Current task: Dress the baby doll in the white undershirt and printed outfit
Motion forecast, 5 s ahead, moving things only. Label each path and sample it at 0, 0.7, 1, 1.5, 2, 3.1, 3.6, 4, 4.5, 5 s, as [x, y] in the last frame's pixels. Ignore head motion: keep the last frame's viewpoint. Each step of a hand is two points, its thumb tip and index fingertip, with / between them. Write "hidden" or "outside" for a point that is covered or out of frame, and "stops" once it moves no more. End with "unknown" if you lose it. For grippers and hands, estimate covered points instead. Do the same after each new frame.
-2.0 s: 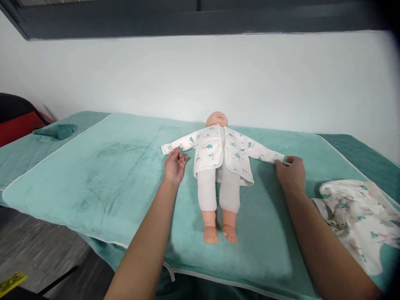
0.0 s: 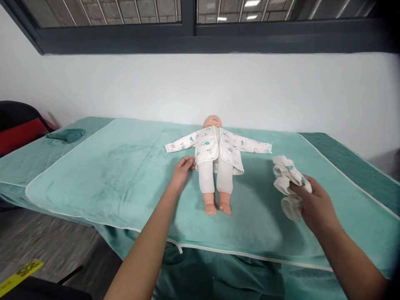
printed baby pants: [290, 183] [189, 186] [186, 200] [180, 202] [179, 201] [190, 212] [194, 217] [201, 205] [209, 206] [214, 200]
left hand: [193, 160]/[194, 159] [175, 175]/[185, 172] [170, 173]/[178, 172] [166, 175]/[168, 172] [168, 163]/[164, 153] [200, 173]/[190, 177] [197, 160]/[194, 163] [195, 162]/[198, 155] [217, 181]/[218, 174] [214, 179]/[216, 173]
right hand: [284, 181]/[286, 174] [192, 223]/[181, 199] [208, 180]/[207, 171] [196, 176]/[196, 176] [204, 186]/[203, 189] [207, 169]/[207, 172] [206, 187]/[204, 190] [215, 150]/[207, 160] [215, 147]/[204, 152] [218, 163]/[209, 167]

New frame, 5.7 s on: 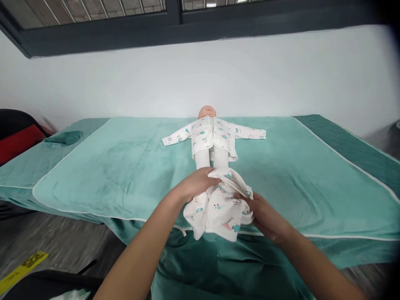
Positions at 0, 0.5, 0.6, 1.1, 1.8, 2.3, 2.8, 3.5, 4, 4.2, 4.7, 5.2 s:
printed baby pants: [217, 205] [215, 203] [217, 199] [218, 176] [223, 168] [220, 158] [215, 163] [217, 161] [219, 157] [218, 157] [222, 155] [218, 159]
left hand: [224, 180]/[225, 179] [226, 181]/[227, 180] [228, 178]/[229, 174] [225, 155]/[222, 154] [222, 149]/[224, 145] [214, 141]/[214, 138] [211, 141]/[210, 140] [211, 135]/[209, 138] [221, 145]/[219, 145] [215, 133]/[215, 134] [222, 144]/[221, 145] [211, 139]/[214, 141]
right hand: [235, 193]/[226, 191] [231, 183]/[227, 179] [233, 178]/[229, 173] [231, 155]/[228, 152] [238, 151]/[232, 150] [235, 141]/[236, 142] [211, 145]/[213, 147] [218, 153]/[208, 142] [218, 139]/[217, 136] [219, 152]/[211, 145] [218, 141]/[213, 134] [215, 150]/[207, 147]

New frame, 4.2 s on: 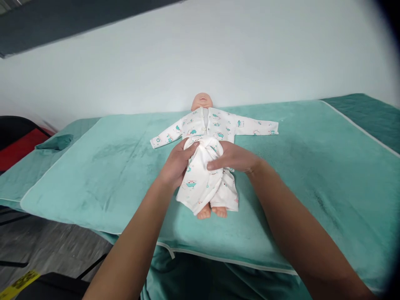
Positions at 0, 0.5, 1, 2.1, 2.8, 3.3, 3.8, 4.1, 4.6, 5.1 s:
printed baby pants: [207, 175] [212, 172] [207, 178] [212, 213] [211, 209] [205, 202] [204, 192] [203, 187] [205, 183] [207, 181]
left hand: [202, 142]/[205, 139] [210, 159]/[212, 155] [195, 150]/[203, 150] [193, 218]/[190, 215] [190, 206]/[194, 201] [180, 177]/[181, 187] [180, 150]/[180, 159] [172, 168]/[174, 180] [185, 178]/[184, 187] [172, 160]/[177, 172]
right hand: [207, 168]/[199, 156] [208, 151]/[202, 139] [202, 166]/[193, 159] [209, 189]/[206, 186] [205, 186]/[206, 186] [197, 184]/[204, 180] [201, 176]/[202, 174] [201, 167]/[203, 169] [200, 165]/[203, 165] [199, 152]/[201, 158]

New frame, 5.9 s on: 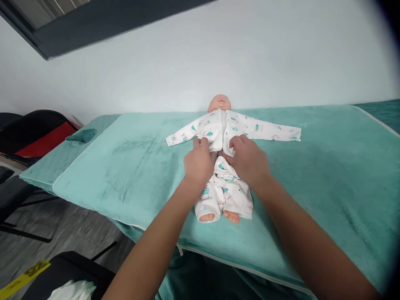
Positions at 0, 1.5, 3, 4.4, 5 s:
printed baby shirt: [223, 130] [245, 127] stops
printed baby pants: [223, 188] [220, 184] [224, 182] [222, 182] [221, 172]
left hand: [212, 150]/[210, 147] [187, 162]/[191, 157] [198, 182]/[202, 175] [198, 160]/[197, 162] [199, 135]/[197, 138]
right hand: [225, 152]/[231, 150] [243, 175]/[245, 172] [244, 162]/[244, 156] [249, 154]/[246, 154] [239, 128]/[241, 133]

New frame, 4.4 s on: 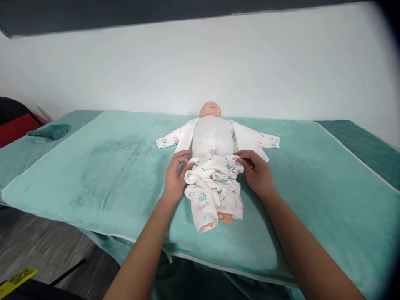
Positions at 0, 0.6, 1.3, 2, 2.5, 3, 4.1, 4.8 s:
printed baby pants: [214, 185] [213, 176] [213, 174] [212, 173] [210, 172] [211, 176] [208, 178] [210, 173]
left hand: [192, 163]/[190, 165] [192, 138]/[190, 142] [196, 155]/[198, 147] [190, 145]/[197, 144] [191, 143]/[193, 141] [191, 140]/[194, 143] [192, 137]/[194, 134] [195, 125]/[194, 127]
right hand: [239, 158]/[237, 159] [230, 135]/[231, 139] [231, 152]/[228, 146] [230, 147]/[226, 141] [228, 141]/[235, 145] [226, 140]/[233, 137] [224, 140]/[228, 138] [220, 123]/[225, 125]

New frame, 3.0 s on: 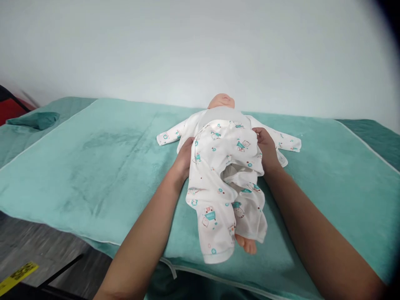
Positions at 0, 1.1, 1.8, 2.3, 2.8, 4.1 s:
printed baby pants: [224, 180] [220, 183] [219, 175] [219, 170] [219, 167] [225, 165]
left hand: [202, 137]/[204, 140] [202, 133]/[205, 129] [204, 119]/[203, 121] [200, 113]/[197, 116] [203, 122]/[208, 115] [206, 142]/[209, 141]
right hand: [244, 139]/[252, 135] [241, 138]/[245, 136] [234, 117]/[239, 120] [236, 114]/[240, 119] [238, 118]/[235, 115] [236, 140]/[233, 135]

